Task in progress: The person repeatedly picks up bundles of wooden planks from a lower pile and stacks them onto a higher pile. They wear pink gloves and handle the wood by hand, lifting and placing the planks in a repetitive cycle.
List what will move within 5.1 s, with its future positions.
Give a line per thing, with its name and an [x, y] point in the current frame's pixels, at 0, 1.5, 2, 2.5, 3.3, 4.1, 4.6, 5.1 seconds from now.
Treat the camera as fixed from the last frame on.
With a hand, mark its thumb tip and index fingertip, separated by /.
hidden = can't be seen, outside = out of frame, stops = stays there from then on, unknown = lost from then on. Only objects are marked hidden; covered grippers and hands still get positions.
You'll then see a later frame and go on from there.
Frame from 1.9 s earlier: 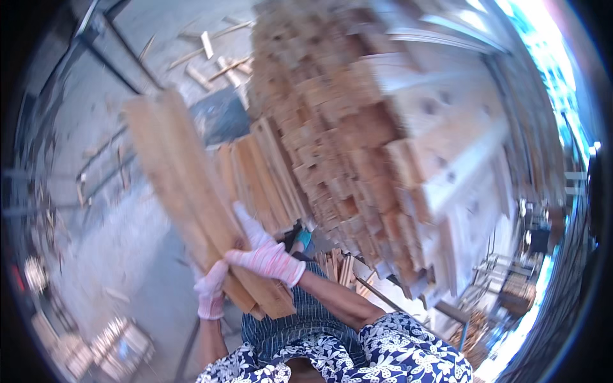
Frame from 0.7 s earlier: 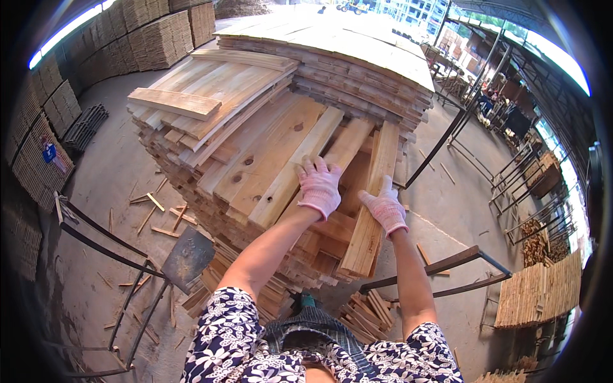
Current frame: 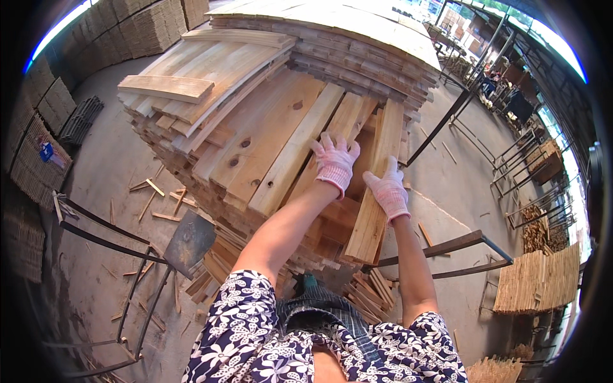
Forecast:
bundle of wooden planks: [356, 170] [328, 165] [283, 193] hidden hidden hidden hidden hidden
bundle of wooden planks: [220, 260] [220, 260] [220, 260] [224, 289] [237, 286] [224, 288] [239, 308] [188, 303]
left hand: [342, 160]/[346, 144] [312, 213]/[271, 194] [273, 297]/[265, 290] [280, 305]/[274, 298] [260, 311]/[263, 321] [269, 301]/[263, 307] [282, 317]/[280, 321] [268, 336]/[256, 336]
right hand: [366, 176]/[392, 158] [362, 157]/[370, 145] [286, 266]/[265, 254] [306, 288]/[308, 288] [292, 300]/[298, 299] [277, 294]/[277, 290] [292, 305]/[295, 303] [257, 316]/[251, 302]

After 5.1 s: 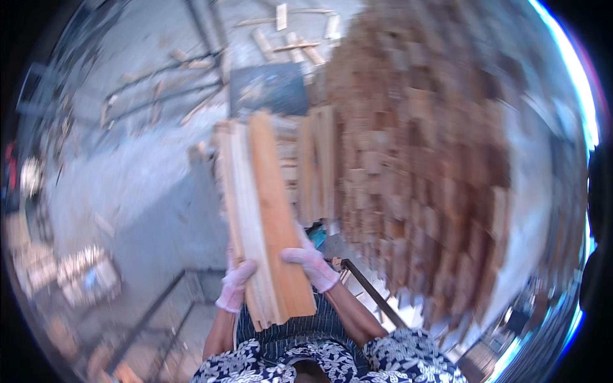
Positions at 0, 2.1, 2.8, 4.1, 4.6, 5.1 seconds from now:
bundle of wooden planks: [263, 220] [471, 134] [486, 130] [473, 176] [465, 148] [475, 168]
left hand: [253, 263]/[237, 242] [524, 161]/[508, 127] [518, 143]/[504, 129] [493, 215]/[513, 174] [517, 162]/[502, 117] [512, 181]/[503, 150]
right hand: [282, 255]/[282, 220] [488, 250]/[502, 259] [484, 160]/[502, 165] [499, 254]/[510, 252] [516, 143]/[520, 156] [517, 174]/[514, 165]

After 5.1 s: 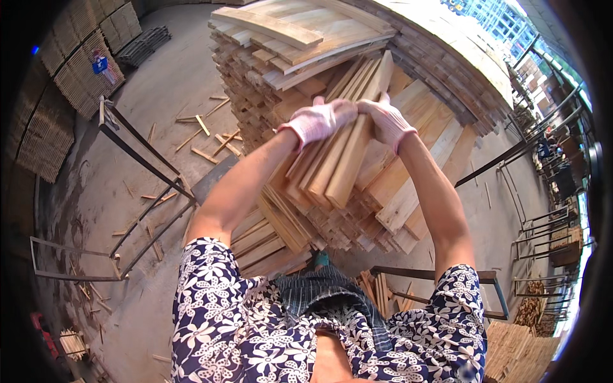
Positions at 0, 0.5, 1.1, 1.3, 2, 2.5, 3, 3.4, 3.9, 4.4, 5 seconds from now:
bundle of wooden planks: [345, 129] [344, 135] [316, 26] [293, 21] [282, 25] [225, 129] [322, 182] [324, 194] [346, 158] [342, 143] [349, 143]
narrow wooden plank: [364, 129] [430, 144] [426, 84] [416, 82] [420, 86] [416, 92] [416, 99] [416, 99] [416, 99] [416, 99] hidden
long wooden plank: hidden hidden hidden hidden [316, 9] [259, 43] [259, 43] [259, 43] [259, 43] hidden hidden
left hand: [351, 114]/[342, 102] [357, 142]/[359, 105] [327, 19]/[322, 6] [290, 19]/[283, 3] [301, 17]/outside [223, 99]/[219, 97] [322, 178]/[313, 178] [333, 194]/[331, 181] [330, 154]/[301, 142] [320, 129]/[291, 109] [315, 130]/[294, 99]
right hand: [357, 106]/[367, 99] [419, 148]/[431, 125] [429, 116]/[426, 94] [421, 110]/[415, 88] [410, 97]/[417, 82] [432, 120]/[438, 99] [435, 161]/[447, 151] [402, 200]/[403, 173] [384, 206]/[382, 173] [370, 184]/[369, 152] [377, 177]/[376, 146]

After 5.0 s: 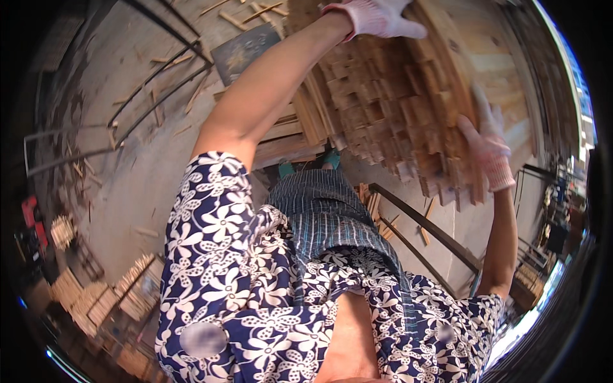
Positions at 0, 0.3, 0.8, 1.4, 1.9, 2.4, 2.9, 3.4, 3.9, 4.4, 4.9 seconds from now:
bundle of wooden planks: [450, 67] [461, 60] stops
bundle of wooden planks: [311, 110] [311, 110] [311, 110] [299, 98] [296, 96] [289, 102] [280, 129] [277, 154] [109, 75] hidden [523, 106]
left hand: [419, 31]/outside [326, 58]/[318, 55] [342, 142]/[328, 139] [329, 118]/[306, 105] [313, 123]/[284, 111] [299, 127]/[284, 121] [302, 170]/[301, 167] [302, 167]/[288, 153] [244, 176]/[158, 102] [522, 235]/[524, 15] [530, 98]/[504, 34]
right hand: [462, 117]/[473, 87] [379, 164]/[382, 139] [371, 178]/[365, 184] [342, 160]/[329, 159] [332, 135]/[334, 126] [307, 132]/[312, 131] [329, 175]/[334, 174] [312, 153]/[306, 156] [273, 113]/[263, 83] [525, 202]/[542, 140] [532, 104]/[525, 98]

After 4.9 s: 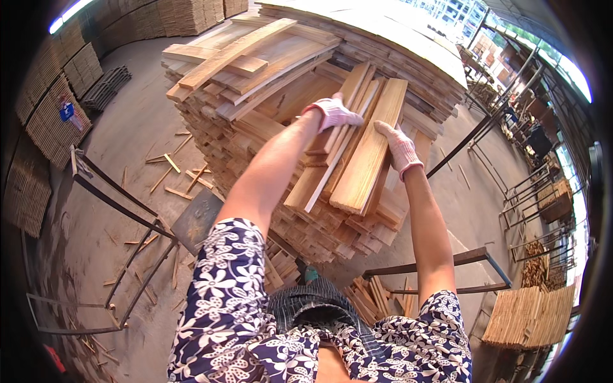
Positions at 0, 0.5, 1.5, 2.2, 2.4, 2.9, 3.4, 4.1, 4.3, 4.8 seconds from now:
bundle of wooden planks: [352, 139] [346, 135] [365, 145] [362, 140] [363, 130] [324, 117] [312, 111] stops
long wooden plank: [230, 55] [230, 55] [230, 55] [230, 55] [230, 55] [230, 55] [266, 54] [361, 124] [343, 115] hidden
left hand: [371, 123]/[342, 98] [321, 107]/[319, 82] [299, 112]/[303, 86] [355, 133]/[354, 113] [321, 114]/[323, 98] [281, 79]/[279, 67] [236, 88]/[234, 61] [353, 158]/[340, 137] [322, 174]/[310, 144] [364, 182]/[346, 154]
right hand: [382, 123]/[385, 122] [367, 126]/[390, 109] [413, 153]/[432, 139] [378, 129]/[392, 117] [379, 131]/[393, 117] [351, 100]/[354, 95] [406, 150]/[424, 138] [398, 126]/[415, 124] [369, 111]/[393, 108] [403, 109]/[397, 92]

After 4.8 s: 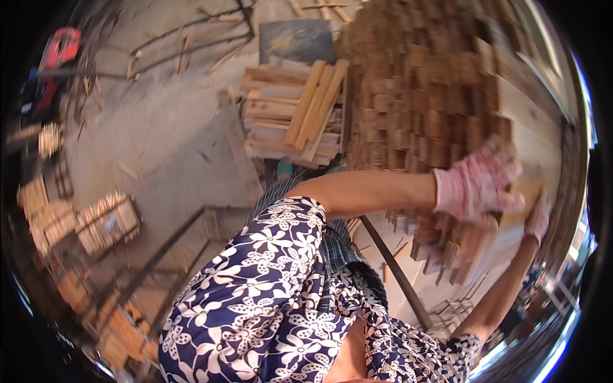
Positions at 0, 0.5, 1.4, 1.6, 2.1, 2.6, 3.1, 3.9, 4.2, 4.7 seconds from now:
bundle of wooden planks: [318, 105] [318, 105] [323, 107] [320, 108] [309, 135] [303, 153] [318, 22] [514, 136] [507, 137] [495, 192]
left hand: [492, 227]/[515, 201] [316, 164]/[311, 158] [306, 134]/[291, 127] [310, 128]/[295, 123] [310, 172]/[294, 173] [302, 166]/[303, 168] [298, 140]/[279, 98] [498, 130]/[506, 105] [507, 137]/[500, 111] [502, 213]/[506, 179]
right hand: [538, 202]/[548, 190] [330, 143]/[336, 140] [325, 133]/[340, 130] [319, 127]/[331, 129] [322, 161]/[323, 163] [310, 159]/[314, 157] [323, 125]/[368, 83] [504, 215]/[518, 235] [510, 188]/[521, 200] [521, 198]/[525, 197]

